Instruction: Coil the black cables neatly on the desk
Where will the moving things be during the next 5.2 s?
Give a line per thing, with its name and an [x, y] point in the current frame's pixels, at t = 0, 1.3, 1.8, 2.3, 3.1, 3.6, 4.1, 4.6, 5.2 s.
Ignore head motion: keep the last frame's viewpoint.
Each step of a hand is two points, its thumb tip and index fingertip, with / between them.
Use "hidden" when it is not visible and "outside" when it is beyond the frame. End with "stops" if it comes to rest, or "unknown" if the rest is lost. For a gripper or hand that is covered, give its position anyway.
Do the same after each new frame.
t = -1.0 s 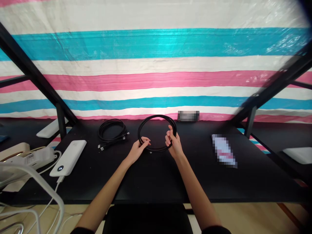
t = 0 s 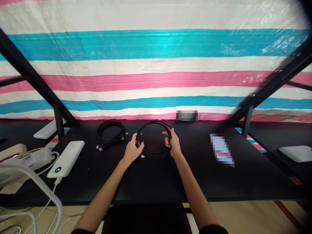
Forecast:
black cable: [154, 138] [151, 148] [147, 154] [148, 155] [148, 146] [153, 140] [156, 139] [151, 142] [147, 135]
left hand: [144, 143]/[143, 135] [141, 137]/[142, 134] [142, 138]/[142, 134] [142, 139]/[143, 138] [139, 134]/[140, 134] [145, 140]/[151, 140] [153, 150]/[159, 148] [144, 139]/[147, 137] [138, 134]/[143, 134]
right hand: [172, 127]/[167, 125] [162, 131]/[161, 136] [154, 138]/[153, 132] [155, 140]/[152, 133] [157, 135]/[156, 132] [164, 133]/[164, 129] [167, 132]/[167, 129] [161, 133]/[158, 129] [157, 134]/[155, 131]

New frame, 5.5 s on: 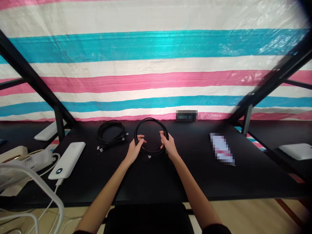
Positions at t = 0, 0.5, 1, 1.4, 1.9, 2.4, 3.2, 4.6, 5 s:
black cable: [151, 136] [150, 141] [152, 146] [152, 154] [150, 155] [150, 155] [145, 144] [147, 136] [146, 134]
left hand: [144, 138]/[144, 136] [140, 138]/[141, 134] [142, 138]/[142, 139] [144, 140]/[144, 135] [143, 142]/[146, 136] [143, 136]/[146, 140] [134, 133]/[128, 143] [156, 152]/[157, 144] [154, 148]/[155, 147]
right hand: [160, 133]/[159, 132] [158, 136]/[158, 133] [163, 132]/[159, 130] [157, 136]/[155, 134] [155, 138]/[153, 136] [155, 137]/[153, 134] [153, 142]/[154, 142] [157, 136]/[157, 133] [156, 136]/[156, 134]

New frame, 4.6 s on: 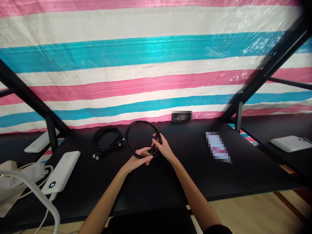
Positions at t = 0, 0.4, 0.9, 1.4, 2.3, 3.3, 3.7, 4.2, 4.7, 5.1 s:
black cable: [143, 140] [143, 138] [145, 136] [143, 138] [146, 134] [147, 139] [147, 138] [146, 136] [146, 133] [146, 133]
left hand: [153, 156]/[154, 148] [151, 152]/[152, 151] [152, 160]/[152, 148] [152, 155]/[152, 147] [149, 149]/[146, 144] [150, 156]/[149, 147] [148, 154]/[148, 146] [143, 149]/[138, 143] [139, 146]/[139, 140] [121, 142]/[117, 138]
right hand: [153, 139]/[153, 136] [152, 140]/[153, 138] [154, 138]/[155, 137] [153, 138]/[153, 139] [154, 138]/[154, 140] [154, 139]/[153, 140] [156, 139]/[157, 137] [158, 138]/[160, 132] [161, 139]/[161, 133] [160, 139]/[159, 134]

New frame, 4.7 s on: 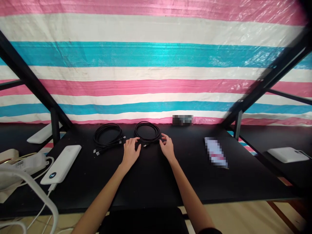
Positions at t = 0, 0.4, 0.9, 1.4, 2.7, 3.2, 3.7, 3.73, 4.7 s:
black cable: [108, 135] [108, 135] [108, 135] [108, 135] [109, 133] [106, 129] [107, 130] [106, 130] [91, 131]
left hand: [139, 145]/[140, 139] [122, 140]/[119, 135] [119, 137]/[116, 139] [123, 138]/[117, 137] [123, 141]/[116, 139] [115, 134]/[111, 136] [116, 135]/[114, 134] [116, 135]/[114, 134] [96, 134]/[97, 134]
right hand: [161, 140]/[162, 134] [161, 140]/[160, 135] [160, 140]/[158, 136] [160, 140]/[157, 137] [159, 140]/[157, 138] stops

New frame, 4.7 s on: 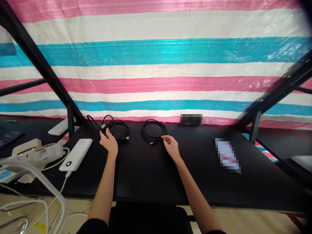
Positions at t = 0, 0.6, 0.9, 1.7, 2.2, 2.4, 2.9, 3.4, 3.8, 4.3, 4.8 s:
black cable: [101, 126] [122, 124] [148, 138] [150, 145] [151, 142] [152, 143] [150, 143] [148, 142] [150, 139] [149, 138] [144, 139]
left hand: [106, 129]/[106, 129] [135, 138]/[132, 138] [158, 155]/[153, 152] [136, 131]/[140, 133] [124, 128]/[127, 131] [125, 130]/[126, 133] [111, 126]/[110, 139] [122, 131]/[123, 133] [116, 134]/[114, 129] [110, 127]/[111, 129] [126, 132]/[132, 131]
right hand: [165, 139]/[162, 137] [163, 135]/[160, 135] [163, 135]/[158, 130] [158, 140]/[155, 135] [182, 129]/[173, 128] [185, 128]/[181, 128] [180, 130]/[180, 128] [173, 133]/[175, 129] [182, 135]/[189, 132] [182, 131]/[184, 133] [171, 130]/[170, 137]

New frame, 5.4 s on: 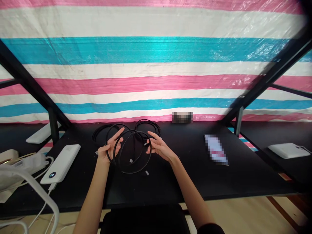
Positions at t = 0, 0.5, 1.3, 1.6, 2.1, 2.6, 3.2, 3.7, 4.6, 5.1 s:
black cable: [131, 149] [131, 151] [148, 153] [145, 146] [145, 143] [146, 148] [143, 146] [144, 148] [146, 146] [143, 151]
left hand: [114, 142]/[121, 130] [120, 145]/[129, 133] [118, 139]/[127, 134] [112, 131]/[115, 131] [94, 131]/[93, 142] [110, 134]/[113, 134] [114, 133]/[116, 133] [119, 136]/[122, 137] [119, 136]/[122, 140] [124, 138]/[127, 139]
right hand: [152, 143]/[148, 133] [149, 152]/[143, 140] [187, 135]/[179, 139] [185, 129]/[180, 139] [189, 129]/[183, 140] [189, 134]/[183, 142] [182, 129]/[179, 139] [178, 128]/[178, 138] [188, 129]/[182, 141] [178, 127]/[175, 138]

